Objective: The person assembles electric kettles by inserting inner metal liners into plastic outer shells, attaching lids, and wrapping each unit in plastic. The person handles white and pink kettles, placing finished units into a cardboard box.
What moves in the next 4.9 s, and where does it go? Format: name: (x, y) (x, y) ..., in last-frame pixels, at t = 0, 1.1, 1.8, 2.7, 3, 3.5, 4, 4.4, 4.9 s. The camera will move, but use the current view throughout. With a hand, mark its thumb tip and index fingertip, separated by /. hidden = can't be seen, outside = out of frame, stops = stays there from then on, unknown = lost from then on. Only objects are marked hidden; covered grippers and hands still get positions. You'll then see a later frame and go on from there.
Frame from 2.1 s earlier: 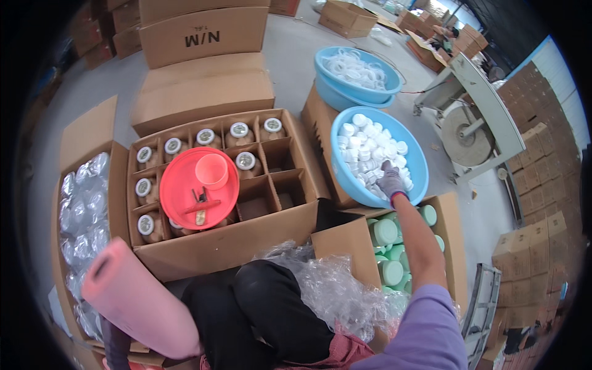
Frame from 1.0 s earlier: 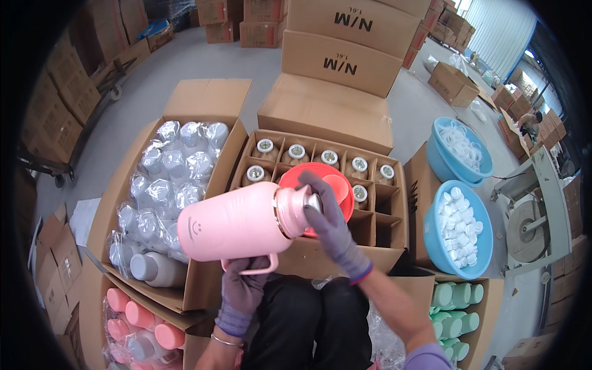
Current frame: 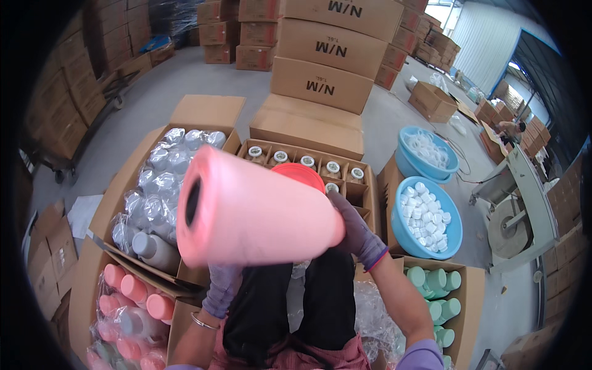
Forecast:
pink thermos jug: (259, 213) (300, 328) (300, 328) (300, 328) (304, 333) (162, 266) (172, 252) stops
pink cup lid: (335, 228) (312, 280) (312, 280) (312, 280) (314, 280) (114, 260) (168, 234) (170, 251) (170, 251)
clear plastic bag: (125, 231) (119, 209) (282, 173) (285, 272) (338, 291) (141, 270) (169, 249) stops
grey cup lid: (143, 244) (143, 244) (143, 244) (143, 244) (143, 244) (143, 244) (143, 244) (150, 243) (165, 202)
left hand: (249, 252)/(248, 239) (107, 194)/(114, 194) (232, 197)/(221, 156) (244, 335)/(253, 331) (258, 331)/(261, 320) (161, 296)/(162, 288) (155, 259)/(155, 258) (154, 257)/(150, 231) (166, 232)/(149, 175)
right hand: (332, 196)/(314, 200) (310, 229)/(306, 224) (355, 122)/(338, 124) (340, 329)/(340, 323) outside (211, 293)/(201, 282) (241, 270)/(234, 259) (245, 268)/(239, 257) (174, 219)/(180, 196)

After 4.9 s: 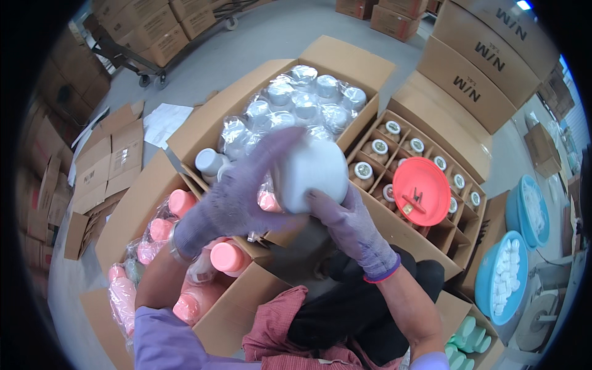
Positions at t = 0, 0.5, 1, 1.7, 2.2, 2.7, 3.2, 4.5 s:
white thermos jug: (233, 190) (226, 185) (410, 240) (369, 343) (377, 333) (371, 337) (367, 327) (367, 327)
grey cup lid: (312, 176) (421, 200) (425, 200) (432, 200) stops
white round thermos base: hidden hidden (491, 198) (415, 327) (434, 298) (434, 304) (431, 266) (398, 204)
silver glass liner: (450, 205) (450, 205) (450, 205) (450, 205) (450, 205) (450, 205) (450, 205) (467, 283)
left hand: (289, 211)/(286, 120) (224, 186)/(218, 163) (325, 308)/(333, 269) (413, 301)/(416, 278) (404, 295)/(412, 274) (406, 324)/(426, 274) (429, 277)/(433, 241) (423, 242)/(436, 225)
right hand: (306, 195)/(311, 157) (410, 198)/(426, 189) (486, 209)/(478, 193) (425, 350)/(439, 319) (430, 334)/(448, 298) (440, 316)/(453, 293) (453, 264)/(440, 248) (457, 291)/(487, 251)

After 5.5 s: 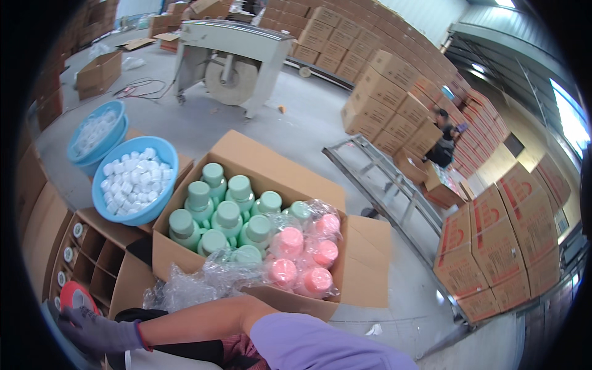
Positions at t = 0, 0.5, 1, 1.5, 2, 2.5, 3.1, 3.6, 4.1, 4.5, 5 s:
white thermos jug: (148, 362) (164, 361) (186, 360) (215, 366) outside (223, 366) (218, 354) (201, 360) outside outside (190, 361)
white round thermos base: hidden (85, 342) (123, 355) (176, 363) outside (182, 365) (184, 341) (165, 345) outside outside (139, 350)
left hand: (92, 337)/(80, 323) (96, 344)/(89, 330) outside/(129, 364) outside/(170, 357) (173, 364)/(157, 344) outside/(180, 365) outside/(168, 356) outside outside outside outside
right hand: (80, 345)/(65, 325) (103, 337)/(106, 337) (123, 353)/(128, 354) (177, 350)/(163, 350) outside outside/(144, 364) (182, 362)/(158, 358) (164, 368)/(142, 363) outside outside (104, 337)/(114, 347)

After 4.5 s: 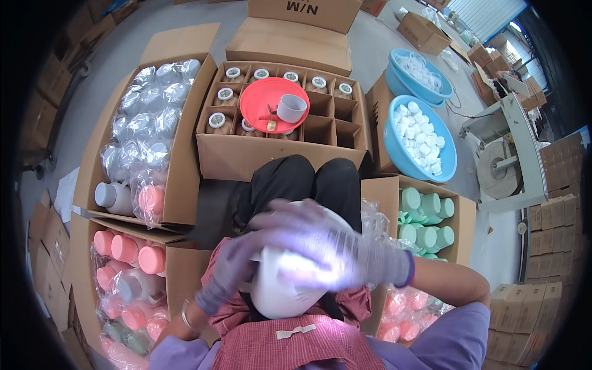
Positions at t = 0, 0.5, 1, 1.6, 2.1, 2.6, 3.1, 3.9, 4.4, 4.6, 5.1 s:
white thermos jug: (289, 277) (304, 247) (291, 252) (297, 253) (288, 245) (273, 261) (237, 162) (225, 167) (209, 146) (201, 149) (222, 144)
grey cup lid: (291, 108) (291, 108) (291, 108) (291, 108) (291, 108) (291, 108) (291, 108) (291, 108) (291, 105) (296, 115) (309, 121)
white round thermos base: (310, 231) (313, 195) (294, 202) (305, 202) (299, 208) (263, 225) hidden hidden hidden hidden hidden
white stopper: hidden hidden hidden hidden hidden hidden hidden (314, 150) (276, 117) (259, 112) hidden
left hand: (259, 252)/(260, 233) (257, 219)/(267, 203) (304, 196)/(308, 172) (303, 218)/(309, 195) (286, 218)/(304, 201) (251, 255)/(241, 239) (205, 183)/(209, 197) (200, 198)/(212, 205) (188, 180)/(205, 177) (185, 181)/(201, 175) (203, 182)/(226, 175)
right hand: (289, 287)/(258, 247) (351, 160)/(309, 163) (316, 243)/(283, 166) (319, 230)/(277, 179) (274, 234)/(256, 182) (426, 163)/(435, 155) (427, 173)/(432, 163) (301, 154)/(315, 117) (291, 104)/(289, 94) (295, 128)/(302, 115) (306, 119)/(312, 87)

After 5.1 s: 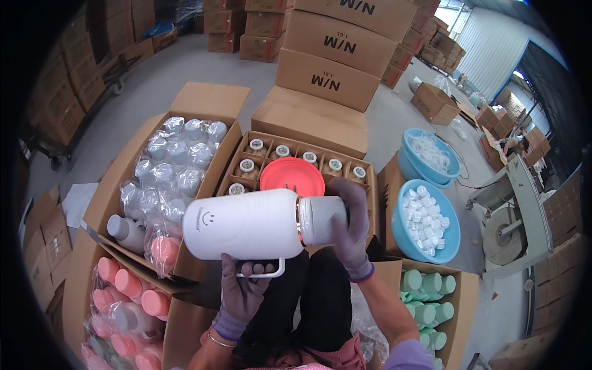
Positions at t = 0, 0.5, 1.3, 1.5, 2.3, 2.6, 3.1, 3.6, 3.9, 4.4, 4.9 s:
white thermos jug: (242, 226) (252, 244) (296, 330) (289, 328) (297, 328) stops
grey cup lid: (324, 220) (333, 252) (318, 282) (312, 281) stops
clear plastic bag: hidden hidden hidden (166, 213) (237, 150) (312, 182) (328, 162) (309, 205) (345, 188) (316, 201) (291, 266)
clear plastic bag: hidden hidden hidden hidden (289, 185) (348, 199) (391, 213) (429, 277) (373, 259) stops
left hand: (220, 256)/(242, 254) (219, 261)/(246, 264) (186, 221)/(182, 204) (175, 217)/(173, 208) (226, 176)/(219, 134) (307, 205)/(321, 188) (336, 203)/(354, 180) (309, 205)/(308, 197) (328, 170)/(328, 163) (308, 208)/(307, 203) (252, 315)/(257, 306)
right hand: (321, 219)/(329, 190) (327, 274)/(333, 240) (320, 263)/(303, 261) (307, 249)/(292, 250) (335, 170)/(326, 164) (371, 189)/(364, 187) (393, 212)/(389, 216) (410, 289)/(408, 283) (381, 258)/(394, 233) (334, 201)/(330, 194) (345, 310)/(351, 301)

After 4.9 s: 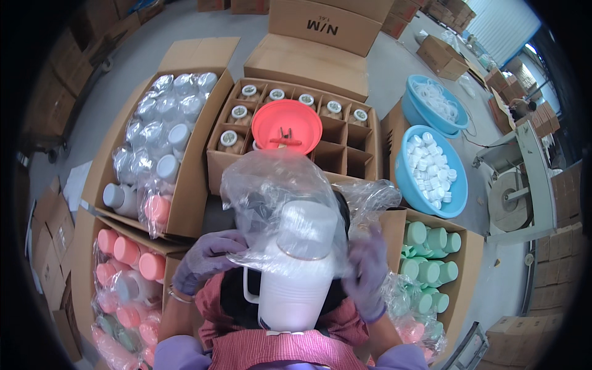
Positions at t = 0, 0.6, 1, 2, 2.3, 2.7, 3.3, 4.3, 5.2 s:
white thermos jug: (294, 289) (275, 285) (132, 308) (146, 297) stops
grey cup lid: (307, 228) (242, 230) (95, 332) (114, 289) (114, 289) hidden hidden hidden hidden
clear plastic bag: (282, 211) (267, 232) (135, 309) (144, 293) stops
pink thermos jug: hidden (155, 270) (155, 270) (155, 270) (157, 270) (115, 270) (285, 280) (304, 270) (304, 255)
pink cup lid: (153, 266) (153, 266) (153, 266) (130, 253) (211, 140) (289, 141) (300, 139) stops
pink round thermos base: hidden hidden hidden hidden hidden hidden (290, 236) (315, 228) (315, 189)
left hand: (242, 268)/(248, 258) (230, 283)/(234, 270) (150, 336)/(147, 327) (149, 267)/(125, 238) (164, 274)/(145, 256) (89, 273)/(71, 256) (259, 203)/(273, 183) (252, 222)/(272, 196) (300, 196)/(305, 170)
right hand: (343, 261)/(349, 251) (321, 334)/(319, 325) (188, 305)/(172, 296) (186, 277)/(175, 247) (220, 166)/(230, 156) (279, 144)/(284, 132) (309, 260)/(309, 239) (348, 239)/(346, 193) (342, 198)/(341, 175)

